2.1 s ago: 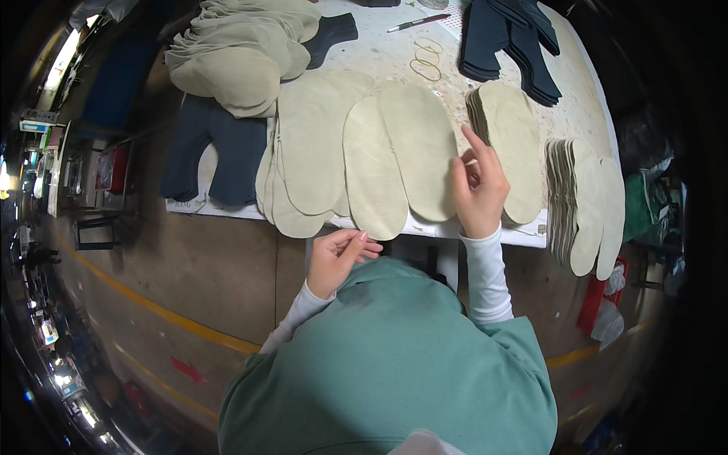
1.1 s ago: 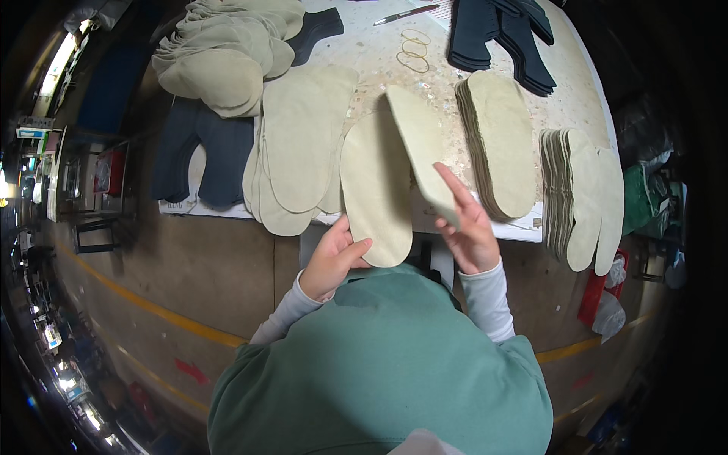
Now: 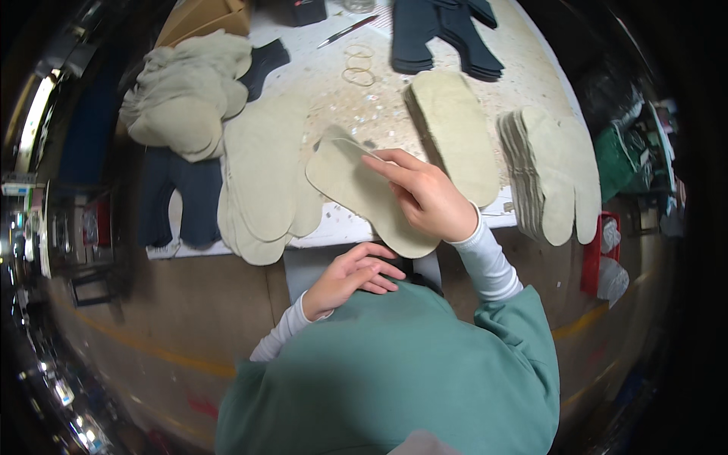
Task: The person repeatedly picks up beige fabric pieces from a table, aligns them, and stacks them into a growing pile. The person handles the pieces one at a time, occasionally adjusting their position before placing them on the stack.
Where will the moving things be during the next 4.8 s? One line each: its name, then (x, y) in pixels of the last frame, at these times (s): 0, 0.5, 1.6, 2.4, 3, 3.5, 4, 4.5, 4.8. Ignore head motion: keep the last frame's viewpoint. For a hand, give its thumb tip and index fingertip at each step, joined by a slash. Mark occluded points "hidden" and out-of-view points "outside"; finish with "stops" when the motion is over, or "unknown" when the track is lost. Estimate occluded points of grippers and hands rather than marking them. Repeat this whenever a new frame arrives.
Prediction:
beige fabric piece: (373, 182) (453, 130) stops
beige fabric piece: (266, 168) (266, 168) (292, 168) (368, 182) (392, 176) (354, 197) (338, 223) (353, 216) (405, 163)
beige fabric piece: hidden hidden (246, 193) (246, 193) (327, 194) (332, 230) hidden hidden hidden
left hand: (378, 262)/(390, 252) (356, 246)/(373, 246) (313, 238)/(313, 225) (322, 256)/(333, 253) (340, 237)/(318, 197) (326, 254)/(332, 233) (331, 257)/(330, 231) (370, 265)/(378, 243) (344, 249)/(358, 241)
right hand: (405, 187)/(365, 158) (479, 139)/(476, 110) (362, 181)/(352, 149) (392, 168)/(384, 132) (410, 215)/(410, 169) (381, 240)/(367, 186) (375, 272)/(355, 216) (390, 224)/(362, 190) (446, 169)/(409, 124)

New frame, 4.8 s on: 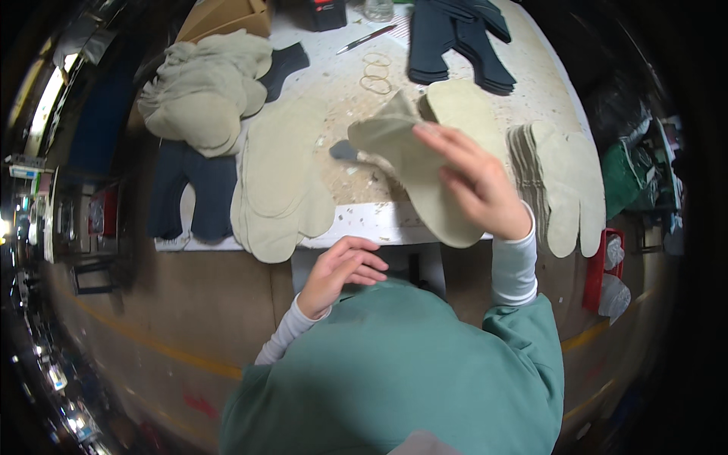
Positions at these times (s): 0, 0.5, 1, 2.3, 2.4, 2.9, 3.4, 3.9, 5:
beige fabric piece: (419, 171) (469, 142) (471, 144) (471, 144) (471, 144) (471, 144) (471, 144) (471, 144) hidden
beige fabric piece: (279, 157) (279, 157) (308, 154) (374, 177) (403, 178) (411, 176) (359, 205) (365, 211) (477, 144)
left hand: (354, 252)/(368, 245) (276, 224)/(281, 196) (320, 211)/(326, 197) (323, 233)/(309, 202) (326, 230)/(311, 197) (355, 240)/(345, 205) (350, 250)/(351, 226) (364, 261)/(365, 233) (362, 247)/(375, 238)
right hand: (457, 178)/(424, 133) (491, 156)/(490, 122) (451, 173)/(464, 129) (394, 180)/(391, 138) (417, 182)/(419, 141) (419, 215)/(426, 172) (372, 255)/(372, 196) (405, 218)/(401, 186) (492, 154)/(491, 123)

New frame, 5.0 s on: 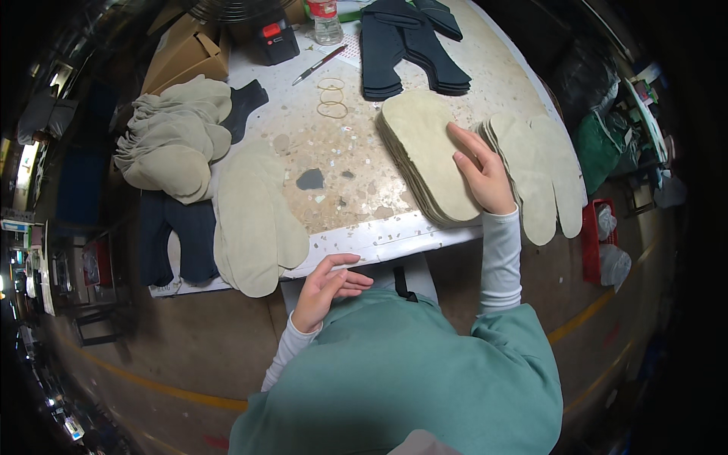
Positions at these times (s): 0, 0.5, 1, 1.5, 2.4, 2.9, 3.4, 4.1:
beige fabric piece: (430, 154) (401, 154) stops
beige fabric piece: (248, 216) (248, 216) (248, 216) (278, 229) (360, 179) (361, 207) (362, 202) (343, 244)
beige fabric piece: hidden hidden hidden hidden (263, 202) (313, 221) (316, 221) (326, 242)
left hand: (343, 269)/(355, 258) (242, 268)/(249, 254) (230, 270)/(230, 271) (317, 286)/(314, 261) (289, 238)/(261, 205) (299, 266)/(279, 235) (330, 270)/(307, 238) (343, 296)/(323, 252)
right hand: (456, 156)/(450, 126) (406, 150)/(402, 114) (417, 168)/(414, 130) (316, 230)/(304, 200) (392, 221)/(390, 176) (395, 251)/(391, 204) (390, 233)/(386, 193) (394, 238)/(378, 165)

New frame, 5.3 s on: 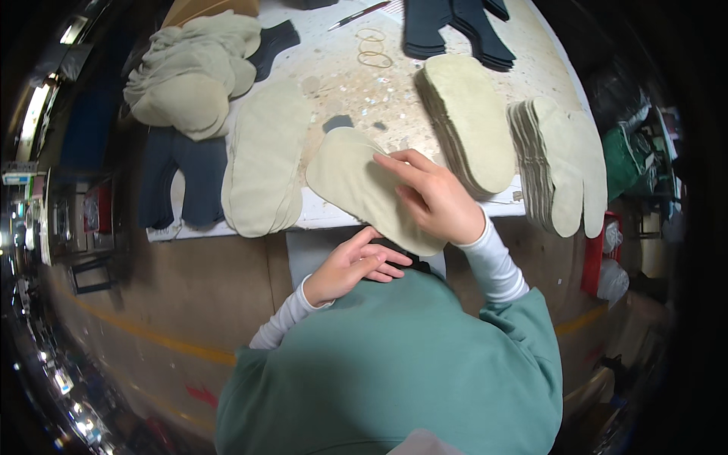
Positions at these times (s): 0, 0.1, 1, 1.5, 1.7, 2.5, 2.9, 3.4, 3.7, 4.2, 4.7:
beige fabric piece: (373, 188) (391, 174) (470, 119) stops
beige fabric piece: (345, 180) (361, 173) hidden hidden hidden hidden hidden hidden hidden hidden hidden
beige fabric piece: (264, 157) (264, 157) (264, 157) (264, 157) (266, 160) (389, 146) (394, 157) (386, 157) (385, 158) (354, 165) (335, 193)
beige fabric piece: hidden hidden hidden hidden hidden (278, 151) (321, 156) (324, 172) (323, 170) (336, 206) hidden
left hand: (382, 253)/(391, 225) (379, 245)/(390, 225) (294, 217)/(306, 201) (260, 218)/(255, 203) (275, 217)/(266, 203) (284, 202)/(274, 192) (344, 209)/(343, 197) (305, 238)/(313, 236) (318, 236)/(315, 220) (357, 271)/(351, 227) (347, 249)/(353, 229)
right hand: (406, 189)/(378, 152) (421, 170)/(384, 137) (493, 130)/(502, 100) (449, 133)/(449, 94) (426, 164)/(417, 127) (411, 155)/(415, 112) (416, 181)/(415, 128) (420, 185)/(433, 140) (404, 201)/(413, 155) (391, 207)/(381, 161) (383, 220)/(369, 178)

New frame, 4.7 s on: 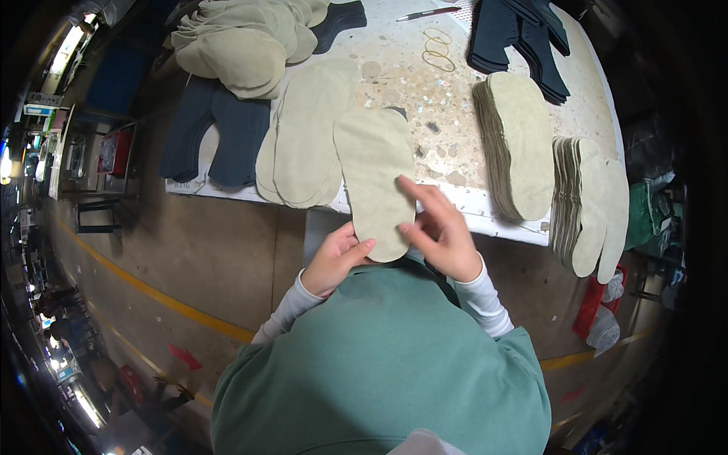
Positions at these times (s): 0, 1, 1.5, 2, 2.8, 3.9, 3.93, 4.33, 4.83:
beige fabric piece: (377, 182) (516, 135) (519, 142) (525, 143) stops
beige fabric piece: (307, 132) (307, 132) (307, 132) (307, 132) (363, 161) (432, 161) (432, 162) (444, 152) (373, 180)
beige fabric piece: hidden hidden hidden hidden (298, 134) (367, 156) (367, 157) (372, 173) hidden
left hand: (373, 240)/(382, 222) (398, 229)/(411, 222) (395, 229)/(409, 222) (276, 175)/(278, 163) (346, 189)/(348, 179) (355, 197)/(339, 153) (352, 200)/(338, 158) (361, 227)/(356, 187) (363, 228)/(362, 199)
right hand: (416, 220)/(411, 175) (536, 153)/(542, 124) (536, 165)/(547, 134) (499, 154)/(513, 116) (394, 173)/(389, 132) (442, 202)/(455, 156) (440, 205)/(452, 158) (461, 197)/(457, 157) (389, 236)/(392, 177)

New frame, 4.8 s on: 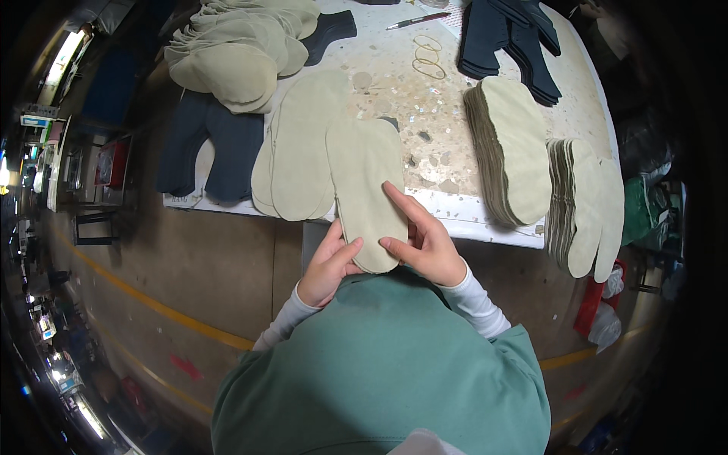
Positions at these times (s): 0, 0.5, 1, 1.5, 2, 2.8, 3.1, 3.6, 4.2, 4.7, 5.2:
beige fabric piece: (367, 191) (388, 191) (523, 141) stops
beige fabric piece: (303, 143) (303, 143) (303, 143) (303, 143) (309, 144) (421, 157) (421, 160) (429, 171) (433, 167) (367, 196) (372, 201)
beige fabric piece: hidden hidden hidden hidden hidden (311, 144) (311, 142) (358, 173) (356, 173) hidden hidden
left hand: (359, 238)/(357, 210) (393, 261)/(404, 236) (382, 242)/(396, 234) (328, 212)/(340, 200) (314, 202)/(311, 187) (295, 187)/(281, 187) (311, 185)/(294, 150) (347, 224)/(333, 180) (355, 223)/(338, 182) (359, 235)/(357, 206) (367, 240)/(363, 207)
right hand: (384, 245)/(386, 187) (421, 204)/(406, 167) (539, 156)/(543, 119) (529, 170)/(546, 140) (487, 173)/(494, 140) (446, 173)/(447, 138) (441, 189)/(447, 148) (444, 205)/(452, 162) (445, 213)/(451, 172) (390, 248)/(389, 189) (418, 222)/(418, 185)

